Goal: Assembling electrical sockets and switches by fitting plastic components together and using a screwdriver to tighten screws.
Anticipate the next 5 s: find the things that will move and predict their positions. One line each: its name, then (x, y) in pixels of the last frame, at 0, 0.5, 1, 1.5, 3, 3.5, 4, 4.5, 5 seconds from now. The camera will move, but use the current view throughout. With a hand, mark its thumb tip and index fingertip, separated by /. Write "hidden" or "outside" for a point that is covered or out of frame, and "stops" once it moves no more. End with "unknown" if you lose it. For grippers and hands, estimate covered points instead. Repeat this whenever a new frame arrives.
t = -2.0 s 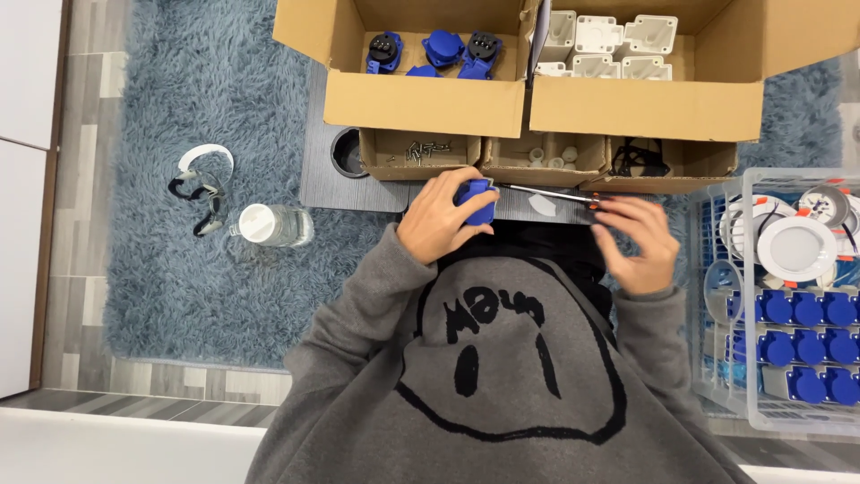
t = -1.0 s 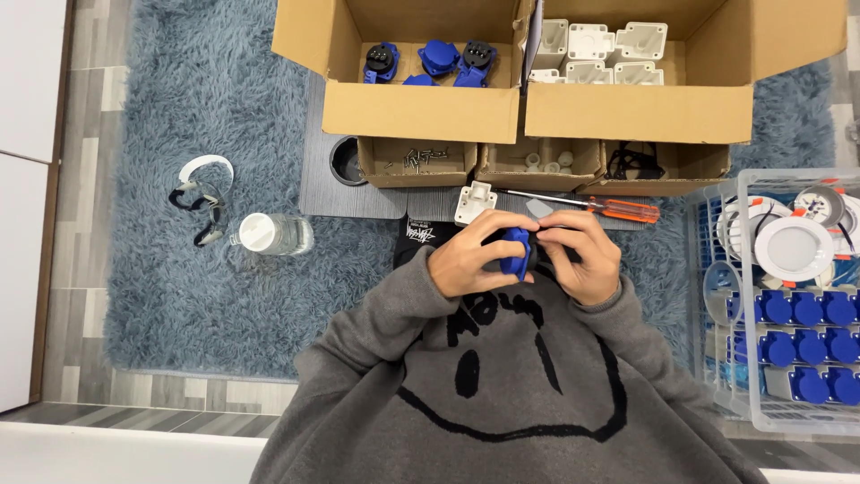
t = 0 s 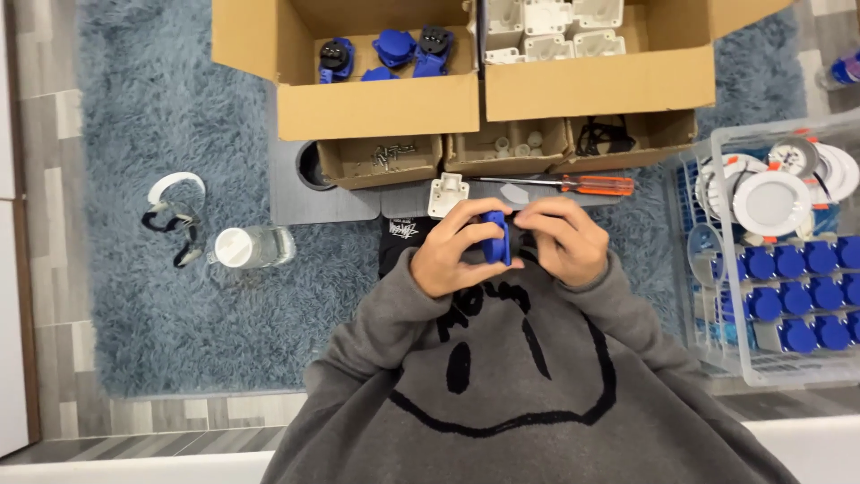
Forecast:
blue socket with hinged lid and black back: (497, 238) (409, 211) (406, 207) (417, 211) (425, 198) (429, 205) (427, 204) (418, 191) (424, 191)
orange-handled screwdriver: (554, 183) (554, 183) (554, 183) (548, 186) (529, 219) (523, 229) (521, 231) (521, 221) (518, 222)
left hand: (518, 257)/(506, 234) (425, 229)/(401, 196) (378, 206)/(402, 181) (387, 200)/(424, 182) (411, 181)/(435, 177) (414, 177)/(439, 183) (409, 180)/(437, 184) (399, 176)/(430, 176) (406, 166)/(437, 171)
right hand: (534, 209)/(518, 218) (652, 142)/(646, 128) (572, 203)/(579, 184) (579, 194)/(578, 175) (571, 232)/(578, 208) (557, 243)/(556, 228) (550, 248)/(550, 231) (555, 245)/(558, 229) (551, 224)/(553, 210)

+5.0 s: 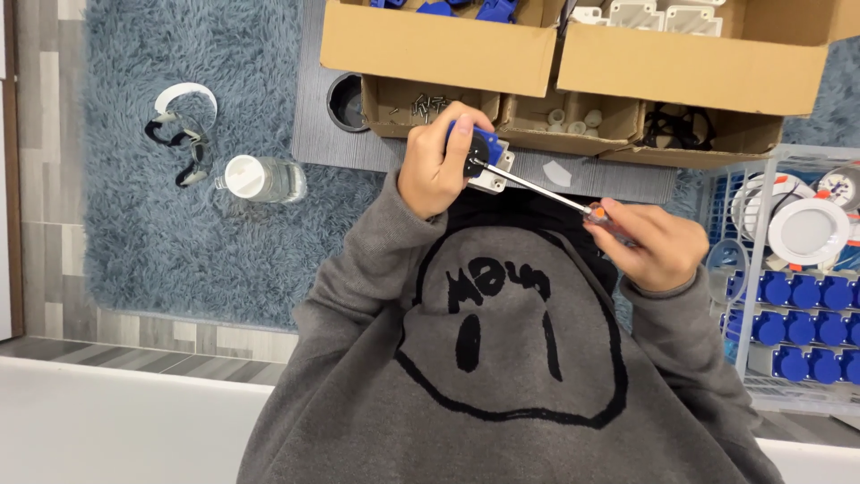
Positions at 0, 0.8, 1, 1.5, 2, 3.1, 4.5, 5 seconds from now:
blue socket with hinged lid and black back: (477, 149) (473, 151) (475, 150) (471, 147) (469, 137) (465, 147) (449, 140) (516, 177)
orange-handled screwdriver: (570, 203) (556, 203) (562, 201) (553, 200) (552, 195) (546, 205) (510, 227) (544, 230)
left hand: (465, 116)/(495, 128) (453, 116)/(484, 133) (458, 114)/(486, 134) (450, 108)/(480, 127) (451, 105)/(474, 117) (444, 109)/(476, 125) (483, 161)/(454, 109) (506, 170)/(529, 141)
right hand: (595, 211)/(603, 197) (583, 224)/(587, 204) (594, 207)/(596, 188) (573, 221)/(581, 200) (583, 216)/(596, 192) (580, 211)/(585, 193) (537, 239)/(534, 221) (528, 219)/(561, 174)

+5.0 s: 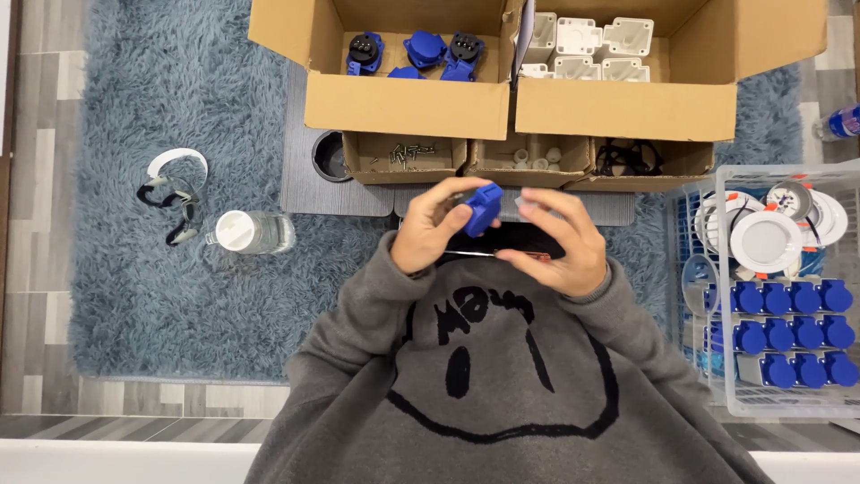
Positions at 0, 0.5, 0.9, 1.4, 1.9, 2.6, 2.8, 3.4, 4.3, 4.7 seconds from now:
blue socket with hinged lid and black back: (481, 210) (496, 217) (501, 210) (499, 214) (502, 220) (500, 212) (499, 212) (497, 214) (497, 206) (506, 204)
left hand: (471, 204)/(489, 178) (486, 212)/(508, 188) (484, 211)/(502, 180) (473, 203)/(498, 186) (477, 203)/(505, 197) (481, 208)/(499, 178) (487, 216)/(496, 176) (510, 236)/(504, 188) (507, 227)/(501, 185) (507, 243)/(507, 172)
right hand: (497, 247)/(519, 204) (484, 224)/(509, 186) (485, 223)/(516, 182) (511, 242)/(528, 187) (574, 194)/(541, 197) (480, 235)/(516, 184) (483, 234)/(518, 185) (521, 219)/(516, 186) (499, 226)/(516, 174) (491, 223)/(515, 177)

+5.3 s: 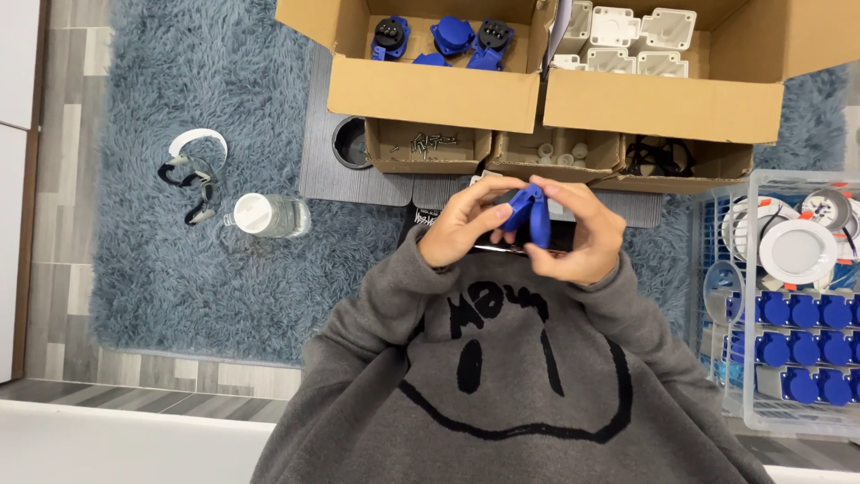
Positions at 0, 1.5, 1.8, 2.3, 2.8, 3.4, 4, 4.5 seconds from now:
blue socket with hinged lid and black back: (525, 214) (525, 208) (526, 201) (523, 202) (501, 150) (432, 39) (432, 39) hidden
white plastic socket housing: (485, 183) (485, 183) (485, 183) (485, 183) (485, 183) (485, 183) (493, 198) (523, 209)
left hand: (504, 207)/(522, 183) (528, 241)/(523, 183) (524, 229)/(520, 166) (525, 223)/(528, 175) (486, 165)/(500, 143) (454, 170)/(454, 151) (506, 217)/(499, 178) (522, 241)/(512, 182)
right hand: (517, 242)/(544, 188) (549, 215)/(546, 179) (543, 214)/(549, 188) (549, 212)/(553, 185) (540, 208)/(553, 184) (554, 204)/(555, 198) (544, 210)/(546, 205) (526, 242)/(533, 187)

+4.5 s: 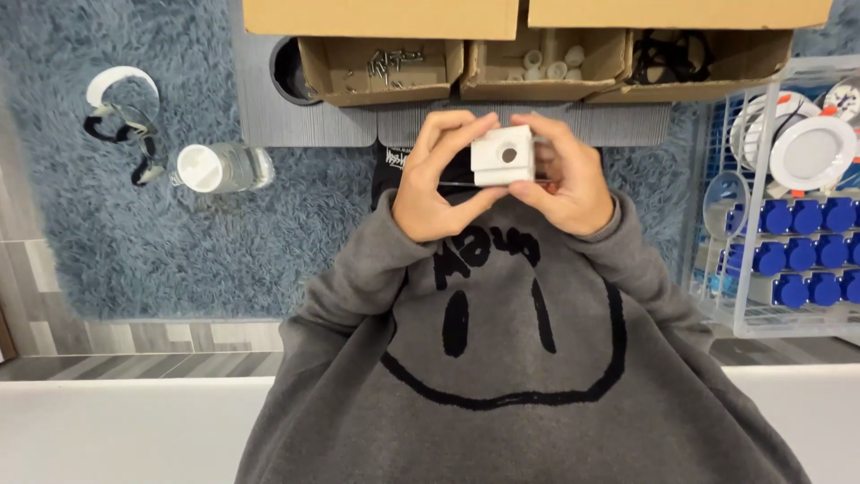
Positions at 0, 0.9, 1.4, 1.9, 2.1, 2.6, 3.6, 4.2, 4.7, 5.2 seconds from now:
white plastic socket housing: (503, 155) (508, 163) (481, 161) (479, 139) stops
small translucent plastic piece: (536, 125) (536, 125) (536, 125) (534, 136) (545, 137) (491, 136) (492, 141) (491, 145) stops
left hand: (507, 185)/(490, 115) (469, 161)/(504, 117) (484, 200)/(478, 108) (486, 162)/(477, 112) (488, 163)/(476, 110) (491, 163)/(480, 110) (493, 167)/(483, 114) stops
right hand: (512, 185)/(518, 115) (518, 189)/(543, 140) (537, 173)/(549, 122) (540, 146)/(544, 135) (551, 143)/(547, 137) (501, 143)/(491, 134) (516, 144)/(496, 140) (515, 146)/(495, 144) (503, 149)/(493, 143) (506, 152)/(495, 149)

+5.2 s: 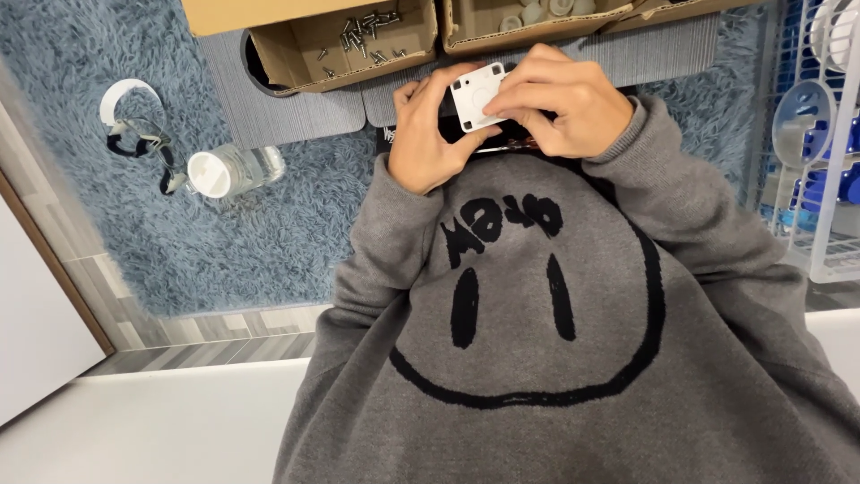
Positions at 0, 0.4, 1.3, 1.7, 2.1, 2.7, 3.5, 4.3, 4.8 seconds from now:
white plastic socket housing: (481, 97) (481, 106) (478, 111) stops
small translucent plastic piece: (488, 110) (486, 86) (457, 91) (458, 90) (458, 91) (456, 93) (455, 88) (449, 88) (445, 90)
left hand: (498, 133)/(479, 73) (496, 139)/(479, 79) (491, 148)/(474, 86) (490, 147)/(473, 87) (490, 147)/(474, 83) (489, 145)/(473, 86) (495, 134)/(461, 97) stops
right hand: (508, 109)/(493, 109) (500, 88)/(493, 79) (477, 89)/(459, 82) (476, 88)/(461, 83) (476, 90)/(461, 84) (474, 91)/(459, 84) (473, 93)/(459, 81) (463, 90)/(455, 83) (458, 89)/(449, 87)

